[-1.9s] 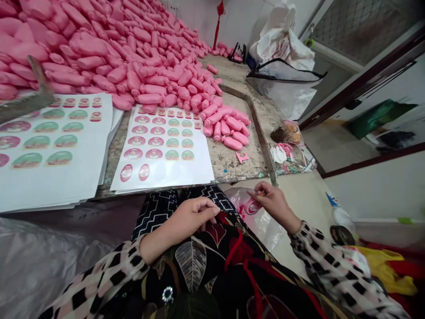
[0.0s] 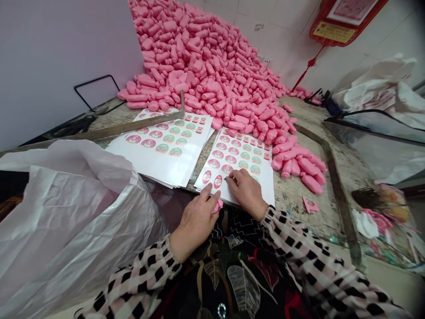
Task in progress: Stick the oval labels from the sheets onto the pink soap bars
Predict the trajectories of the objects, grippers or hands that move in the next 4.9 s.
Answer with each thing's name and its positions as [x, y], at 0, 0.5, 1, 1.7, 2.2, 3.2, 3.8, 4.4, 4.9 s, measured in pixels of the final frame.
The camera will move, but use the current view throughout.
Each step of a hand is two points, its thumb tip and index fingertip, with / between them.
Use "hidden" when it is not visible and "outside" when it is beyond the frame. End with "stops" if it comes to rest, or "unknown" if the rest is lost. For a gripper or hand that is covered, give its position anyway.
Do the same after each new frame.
pink oval label: [218, 182] [218, 182] [218, 182] [218, 182] [218, 182] [218, 181] [226, 177] [216, 203] [214, 205]
left hand: [215, 208]/[221, 194] [217, 208]/[223, 193] [214, 209]/[223, 193] [214, 208]/[224, 191] [214, 208]/[223, 193] [212, 209]/[223, 193] [211, 212]/[221, 195] [207, 181]/[224, 186] [209, 180]/[225, 185]
right hand: [230, 178]/[230, 180] [229, 178]/[229, 180] [227, 182]/[227, 184] [224, 187]/[224, 190] [227, 185]/[228, 188] [222, 177]/[228, 181] [232, 174]/[237, 178] [225, 200]/[230, 202] [222, 201]/[227, 204]

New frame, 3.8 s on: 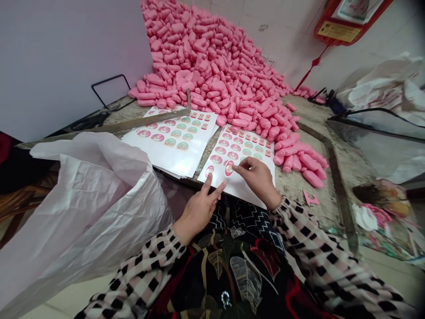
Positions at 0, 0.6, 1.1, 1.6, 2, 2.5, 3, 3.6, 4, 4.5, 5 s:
pink bottle-shaped soap bar: hidden [216, 192] [218, 191] [219, 194] [239, 199] [306, 244] hidden hidden hidden hidden hidden
pink bottle-shaped soap bar: hidden hidden hidden [315, 178] [315, 178] [315, 178] [313, 173] [233, 196] [198, 195] [209, 196] [210, 197]
pink oval label: [229, 168] [221, 190] [218, 192] [221, 193] [239, 205] hidden hidden hidden hidden hidden hidden
left hand: [215, 201]/[225, 185] [212, 170]/[228, 175] [214, 169]/[228, 175] [231, 199]/[229, 183] [253, 220]/[236, 183] [251, 213]/[248, 199] [249, 210]/[246, 199] [229, 179]/[237, 178] [209, 195]/[206, 194] [209, 197]/[214, 181] [210, 197]/[215, 180]
right hand: [235, 165]/[240, 170] [229, 186]/[234, 189] [227, 188]/[231, 191] [238, 186]/[238, 187] [238, 201]/[236, 199] [304, 248]/[304, 242] [314, 181]/[315, 177] [235, 195]/[233, 187] [223, 167]/[220, 169] stops

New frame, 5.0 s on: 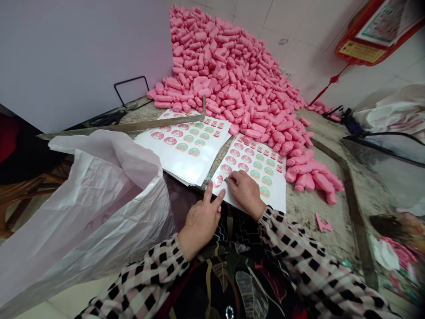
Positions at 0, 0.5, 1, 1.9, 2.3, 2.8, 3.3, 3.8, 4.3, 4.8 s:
right hand: [230, 179]/[229, 181] [231, 179]/[230, 182] [242, 179]/[241, 181] [232, 179]/[232, 181] [231, 180]/[230, 182] [228, 183]/[228, 185] [228, 184]/[228, 186] [229, 182]/[228, 185] [230, 176]/[229, 180] [228, 178]/[229, 184]

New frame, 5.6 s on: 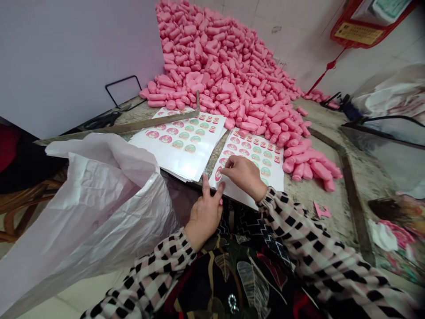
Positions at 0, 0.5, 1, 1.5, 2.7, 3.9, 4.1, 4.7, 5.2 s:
pink bottle-shaped soap bar: [220, 203] [214, 206] [222, 203] [225, 198] [234, 205] hidden hidden hidden hidden
pink oval label: [219, 174] [232, 174] [229, 193] [229, 198] [235, 209] hidden hidden hidden hidden
left hand: [219, 203]/[224, 184] [218, 206]/[216, 184] [214, 178]/[228, 183] [226, 176]/[238, 181] [231, 181]/[238, 184] [264, 226]/[261, 218] [256, 224]/[255, 219] [254, 181]/[256, 188] [242, 182]/[242, 179]
right hand: [223, 170]/[227, 172] [238, 172]/[242, 174] [237, 191]/[242, 192] [237, 196]/[242, 197] [240, 195]/[239, 199] [305, 241]/[296, 229] [270, 215]/[263, 198] [278, 211]/[263, 202] [280, 183]/[278, 187]

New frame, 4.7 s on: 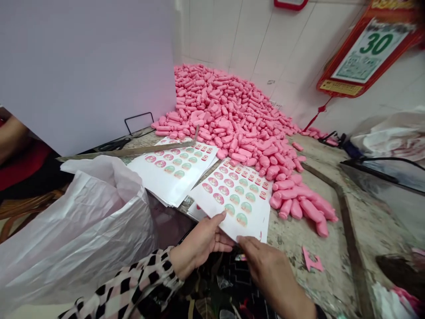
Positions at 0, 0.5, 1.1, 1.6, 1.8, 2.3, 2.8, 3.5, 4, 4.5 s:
white sheet of pink and green labels: [234, 198] [228, 204] [199, 182] [179, 168] [169, 164] stops
left hand: [227, 215]/[232, 223] [211, 214]/[216, 211] [182, 199]/[187, 198] [172, 194]/[171, 192] [170, 199]/[168, 195] [181, 220]/[182, 219] [199, 194]/[201, 181] [195, 188]/[196, 177] stops
right hand: [253, 254]/[239, 240] [256, 220]/[258, 224] [224, 190]/[228, 185] [205, 171]/[206, 170] unknown

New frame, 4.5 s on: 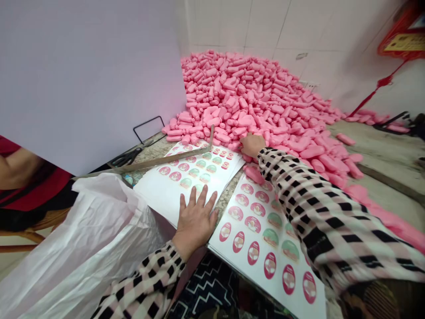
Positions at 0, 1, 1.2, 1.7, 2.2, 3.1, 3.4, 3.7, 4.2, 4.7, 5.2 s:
pink bottle-shaped soap bar: hidden [289, 203] [289, 203] [289, 203] [284, 225] [266, 273] [271, 250] [289, 248] [296, 267] [295, 265] [301, 245]
pink bottle-shaped soap bar: [254, 175] [271, 206] stops
right hand: [242, 148]/[242, 144] [259, 162]/[251, 159] [255, 156]/[254, 153] [302, 195]/[291, 186] [306, 245]/[286, 228] [291, 303]/[285, 263] [349, 264]/[334, 249] [366, 255]/[364, 250] [324, 226]/[328, 219] [337, 232]/[325, 222] [335, 232]/[328, 232]

